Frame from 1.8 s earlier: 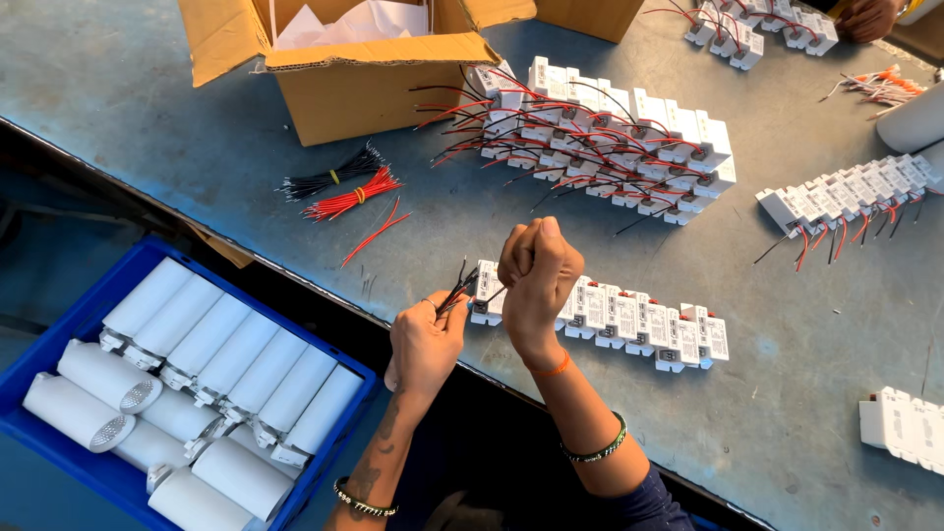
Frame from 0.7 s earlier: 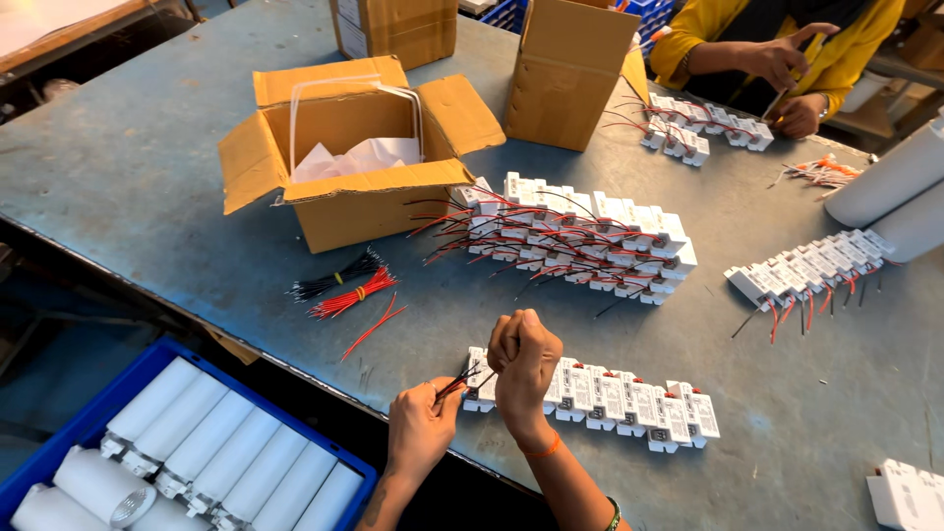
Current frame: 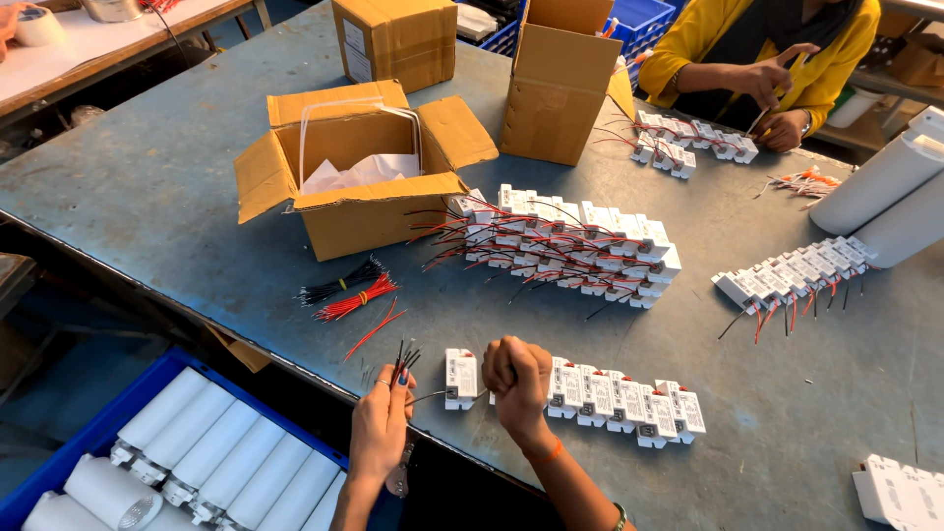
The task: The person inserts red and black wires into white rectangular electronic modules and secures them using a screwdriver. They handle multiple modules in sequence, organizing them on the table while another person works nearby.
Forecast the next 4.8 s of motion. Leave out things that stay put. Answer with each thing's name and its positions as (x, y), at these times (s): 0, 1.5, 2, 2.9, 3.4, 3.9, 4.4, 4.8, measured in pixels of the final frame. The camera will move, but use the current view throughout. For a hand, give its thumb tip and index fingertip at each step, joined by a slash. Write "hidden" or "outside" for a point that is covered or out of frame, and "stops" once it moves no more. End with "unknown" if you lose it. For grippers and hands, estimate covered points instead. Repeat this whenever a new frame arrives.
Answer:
green-handled screwdriver: (488, 389) (530, 370) (520, 375) (520, 372) (529, 377) (526, 361) (570, 379) (567, 379)
small bunch of black wires: (401, 369) (473, 381) (482, 379) (489, 385) (479, 382) (430, 378) (498, 392) (490, 392)
white rectangular module: hidden (508, 374) (508, 374) (508, 374) (508, 374) (513, 351) stops
left hand: (401, 375)/(413, 383) (482, 387)/(479, 387) (486, 383)/(483, 383) (486, 391)/(487, 379) (482, 392)/(483, 387) (429, 390)/(432, 369) (508, 396)/(507, 402) (506, 391)/(502, 393)
right hand: (514, 342)/(516, 380) (568, 322)/(561, 361) (551, 326)/(546, 364) (546, 322)/(543, 360) (571, 330)/(560, 366) (558, 318)/(553, 353) (619, 329)/(609, 369) (611, 331)/(600, 369)

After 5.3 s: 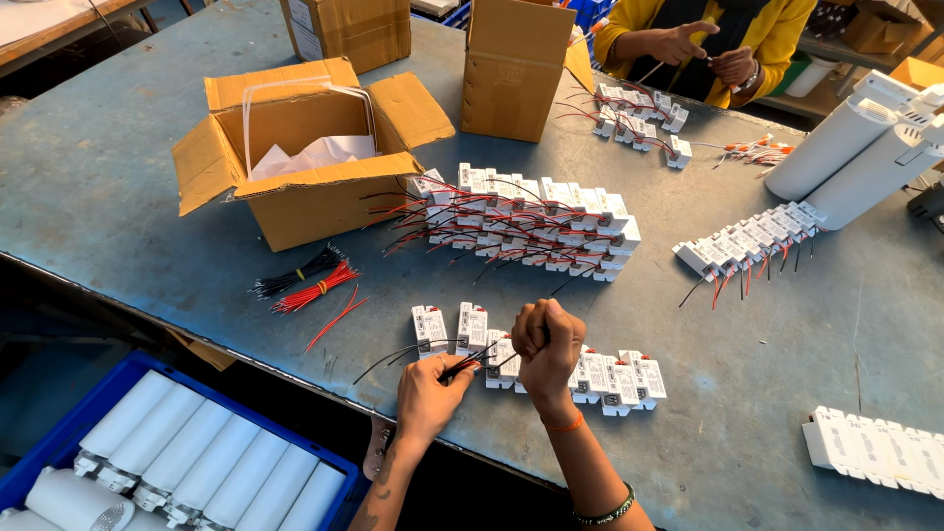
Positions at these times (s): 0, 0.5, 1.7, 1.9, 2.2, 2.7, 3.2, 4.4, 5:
green-handled screwdriver: (516, 355) (511, 353) (508, 350) (510, 349) (510, 345) (507, 339) (548, 345) (580, 318) (576, 351)
small bunch of black wires: (462, 364) (465, 370) (464, 372) (467, 372) (476, 363) (479, 363) (419, 372) (391, 297) (520, 359)
left hand: (473, 366)/(470, 362) (473, 374)/(473, 368) (472, 375)/(473, 367) (475, 375)/(476, 367) (480, 366)/(481, 361) (478, 371)/(481, 364) (428, 375)/(432, 357) (396, 301)/(396, 294) (535, 361)/(551, 362)
right hand: (556, 304)/(547, 342) (541, 294)/(533, 334) (544, 294)/(534, 332) (544, 293)/(534, 332) (542, 291)/(533, 331) (534, 283)/(528, 322) (579, 303)/(569, 344) (548, 315)/(553, 297) (542, 342)/(532, 340)

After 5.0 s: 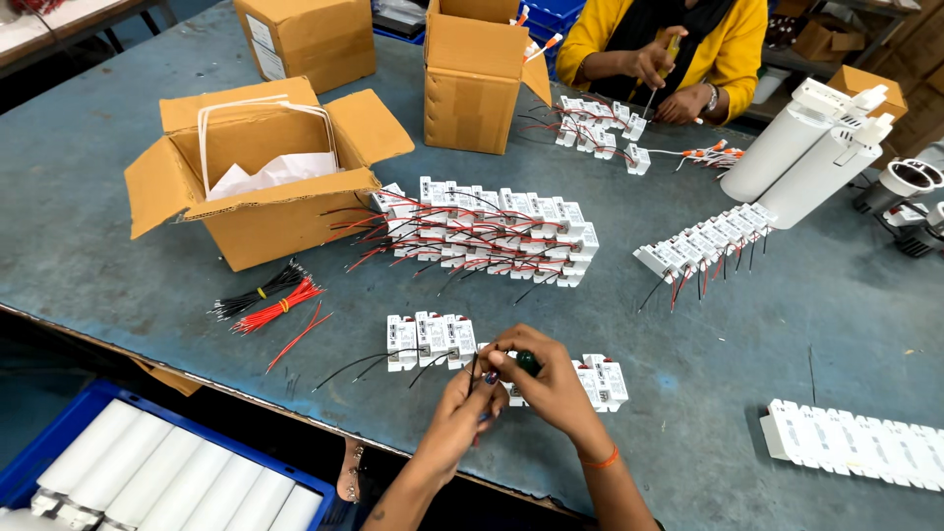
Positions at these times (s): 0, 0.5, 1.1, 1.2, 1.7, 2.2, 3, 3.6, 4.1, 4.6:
green-handled screwdriver: (527, 363) (552, 360) (574, 354) (582, 353) (535, 365) (533, 348) (465, 337) (458, 337) (456, 335) (466, 333)
small bunch of black wires: (476, 373) (481, 372) (470, 387) (441, 378) (441, 366) (423, 376) (431, 360) (434, 359) (437, 363) (391, 369)
single red wire: hidden (499, 360) (504, 352) (515, 345) (481, 355) (431, 371) hidden hidden hidden (420, 366)
left hand: (490, 374)/(507, 374) (489, 372)/(508, 385) (473, 382)/(477, 395) (452, 377)/(450, 384) (473, 367)/(479, 357) (429, 379)/(429, 367) (433, 365)/(430, 356) (431, 364)/(430, 356) (431, 368)/(435, 356) (400, 361)/(402, 346)
right hand: (493, 356)/(485, 354) (517, 349)/(504, 335) (537, 336)/(532, 334) (545, 336)/(539, 333) (496, 355)/(492, 350) (504, 323)/(504, 358) (485, 281)/(485, 324) (474, 281)/(477, 325) (466, 275)/(471, 316) (478, 277)/(480, 320)

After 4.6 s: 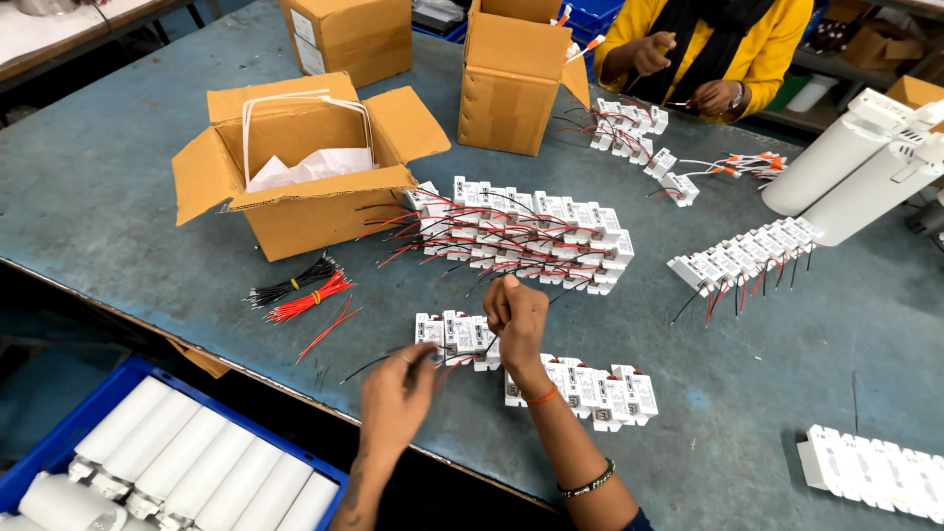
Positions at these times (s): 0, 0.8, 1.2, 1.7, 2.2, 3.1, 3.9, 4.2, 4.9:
green-handled screwdriver: (499, 335) (547, 362) (541, 367) (540, 369) (536, 369) (538, 371) (546, 378) (573, 377) (573, 379)
small bunch of black wires: (422, 366) (495, 380) (491, 386) (490, 377) (497, 379) (467, 372) (492, 385) (520, 392) (543, 393)
left hand: (431, 359)/(433, 344) (501, 383)/(495, 381) (500, 394)/(499, 393) (493, 384)/(488, 384) (498, 386)/(495, 381) (468, 382)/(474, 346) (499, 393)/(496, 386) (522, 401)/(519, 391) (537, 401)/(536, 391)
right hand: (513, 279)/(513, 322) (581, 308)/(571, 352) (572, 313)/(565, 357) (569, 313)/(564, 358) (563, 314)/(559, 358) (556, 317)/(555, 361) (576, 324)/(570, 369) (612, 326)/(601, 370) (605, 326)/(595, 370)

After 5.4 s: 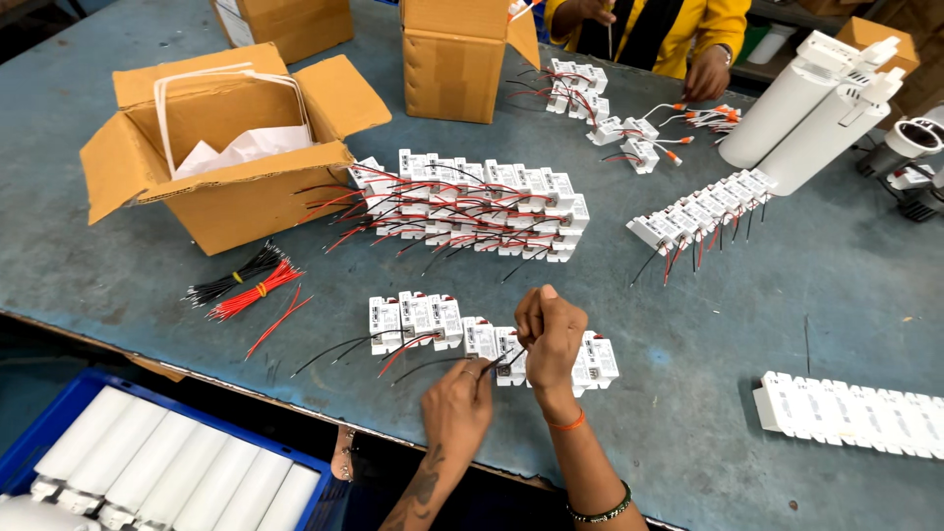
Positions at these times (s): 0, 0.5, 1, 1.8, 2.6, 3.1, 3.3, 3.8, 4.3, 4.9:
green-handled screwdriver: (525, 348) (529, 343) (530, 342) (529, 344) (583, 362) (577, 358) (577, 356) (569, 355) (558, 350) (561, 348)
small bunch of black wires: (493, 364) (495, 357) (502, 357) (476, 366) (511, 366) (513, 372) (511, 369) (514, 366) stops
left hand: (491, 374)/(489, 363) (489, 367)/(489, 357) (495, 365)/(496, 356) (481, 366)/(483, 355) (516, 371)/(523, 362) (522, 377)/(519, 372) (517, 377)/(514, 370) (518, 370)/(515, 361) (521, 366)/(520, 358) (522, 368)/(523, 360)
right hand: (551, 290)/(544, 335) (556, 286)/(549, 332) (553, 282)/(546, 327) (559, 287)/(552, 331) (632, 312)/(614, 354) (620, 308)/(606, 351) (618, 306)/(604, 350) (608, 302)/(596, 345) (593, 298)/(581, 340) (591, 296)/(580, 338)

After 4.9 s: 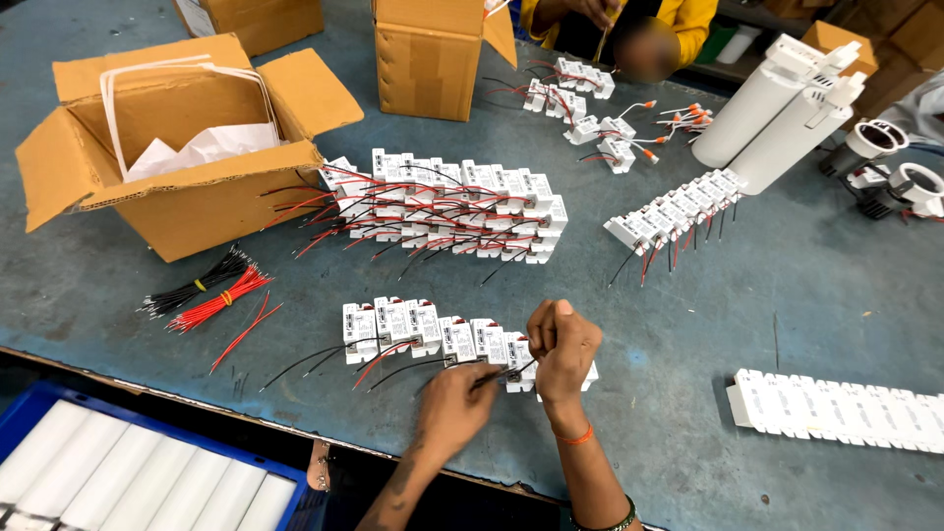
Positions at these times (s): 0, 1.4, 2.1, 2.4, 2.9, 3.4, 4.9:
green-handled screwdriver: (535, 360) (588, 378) (581, 376) (574, 373) (579, 372) (594, 383) (614, 367)
small bunch of black wires: (491, 376) (525, 392) (533, 387) (537, 382) (541, 383) (496, 370) (567, 380)
left hand: (496, 380)/(496, 371) (528, 394)/(526, 384) (531, 390)/(532, 382) (533, 387)/(534, 379) (538, 387)/(537, 383) (493, 378)/(506, 346) (569, 383)/(566, 379)
right hand: (565, 306)/(554, 349) (635, 330)/(617, 372) (625, 328)/(607, 369) (613, 324)/(600, 364) (614, 328)/(604, 366) (631, 345)/(618, 383) (655, 323)/(639, 362)

